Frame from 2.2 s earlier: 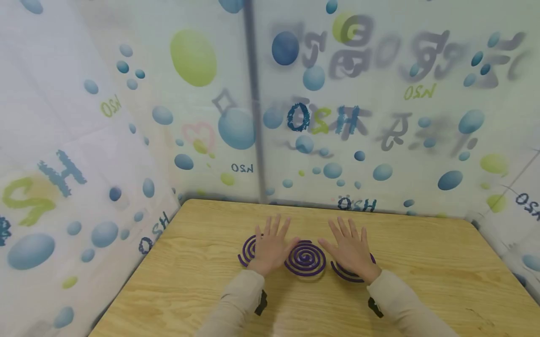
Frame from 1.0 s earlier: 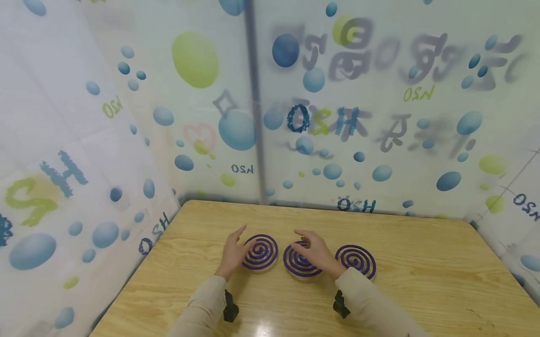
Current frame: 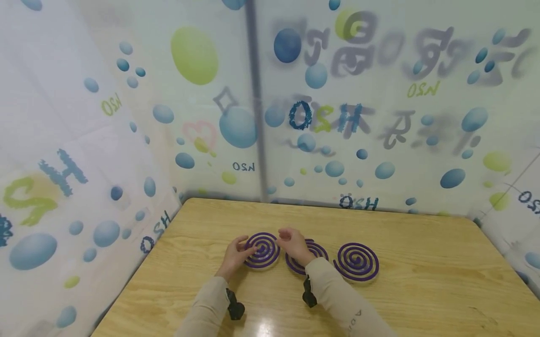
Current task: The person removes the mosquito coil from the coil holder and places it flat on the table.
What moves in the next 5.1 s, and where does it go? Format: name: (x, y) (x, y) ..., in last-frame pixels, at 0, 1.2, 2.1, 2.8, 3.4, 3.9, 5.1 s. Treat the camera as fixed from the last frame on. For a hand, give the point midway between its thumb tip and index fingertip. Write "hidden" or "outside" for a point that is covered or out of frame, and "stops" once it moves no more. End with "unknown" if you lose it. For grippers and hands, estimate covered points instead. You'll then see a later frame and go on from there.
purple spiral mosquito coil: (261, 250) (261, 252) (258, 253) (259, 253) (259, 251) (263, 245) (268, 228)
left hand: (248, 243) (247, 246) (245, 246) (245, 246) (245, 244) (248, 238) (245, 232)
right hand: (273, 237) (268, 244) (266, 245) (265, 245) (265, 243) (270, 235) (277, 221)

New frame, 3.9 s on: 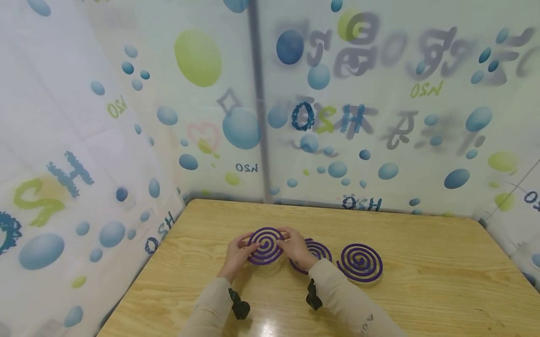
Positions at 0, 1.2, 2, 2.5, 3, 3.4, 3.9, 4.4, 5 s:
purple spiral mosquito coil: (266, 245) (271, 229) (273, 231) (271, 233) stops
left hand: (251, 238) (249, 232) (251, 234) (249, 238) (248, 241) (247, 242) (245, 239) (251, 232) (274, 240)
right hand: (273, 236) (280, 222) (284, 229) (283, 232) (280, 235) (281, 234) (281, 232) (284, 228) (309, 230)

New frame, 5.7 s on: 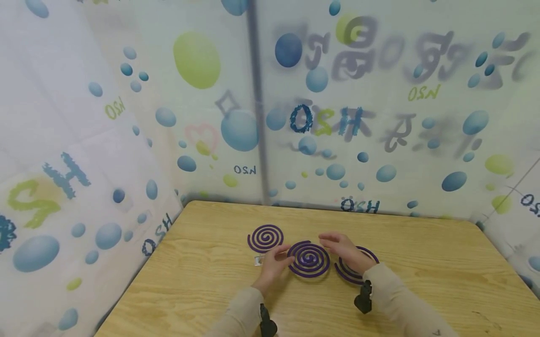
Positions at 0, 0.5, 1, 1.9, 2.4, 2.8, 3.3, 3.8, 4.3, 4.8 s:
purple spiral mosquito coil: (309, 259) (308, 259) (305, 259) (302, 261) (301, 261) (301, 261) (302, 258) (305, 252) (308, 244) (306, 237)
left hand: (288, 254) (287, 258) (284, 258) (279, 256) (280, 256) (280, 256) (281, 252) (283, 249) (284, 246) (283, 241)
right hand: (317, 239) (313, 245) (314, 246) (310, 252) (309, 254) (309, 253) (313, 250) (317, 245) (321, 238) (319, 232)

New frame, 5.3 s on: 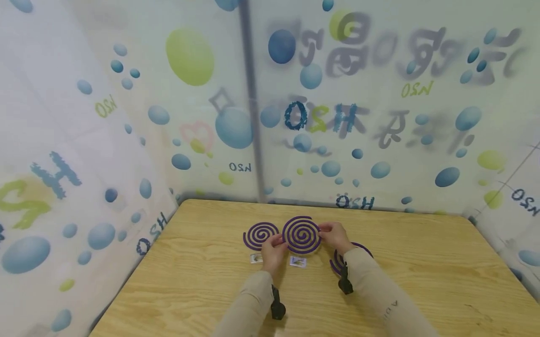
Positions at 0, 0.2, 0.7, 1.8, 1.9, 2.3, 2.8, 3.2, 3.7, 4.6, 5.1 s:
left hand: (280, 240) (281, 242) (281, 243) (281, 245) (280, 245) (281, 244) (291, 239) (311, 242) (331, 247) (336, 258) (332, 261)
right hand: (315, 232) (315, 232) (315, 234) (312, 231) (313, 230) (314, 229) (319, 229) (330, 230) (355, 231) (362, 250) (358, 253)

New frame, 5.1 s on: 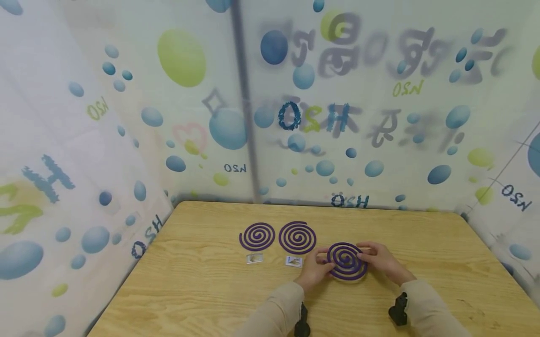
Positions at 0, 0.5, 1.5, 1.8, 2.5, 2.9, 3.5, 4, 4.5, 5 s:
purple spiral mosquito coil: (346, 261) (338, 262) (334, 262) (335, 261) (336, 255) (337, 248) (339, 239) (338, 235) (337, 236) (340, 239)
left hand: (328, 260) (319, 259) (317, 256) (317, 256) (317, 249) (317, 244) (316, 243) (315, 241) (314, 242) (320, 247)
right hand: (353, 251) (346, 254) (339, 253) (342, 252) (346, 244) (347, 237) (352, 230) (350, 229) (350, 233) (354, 239)

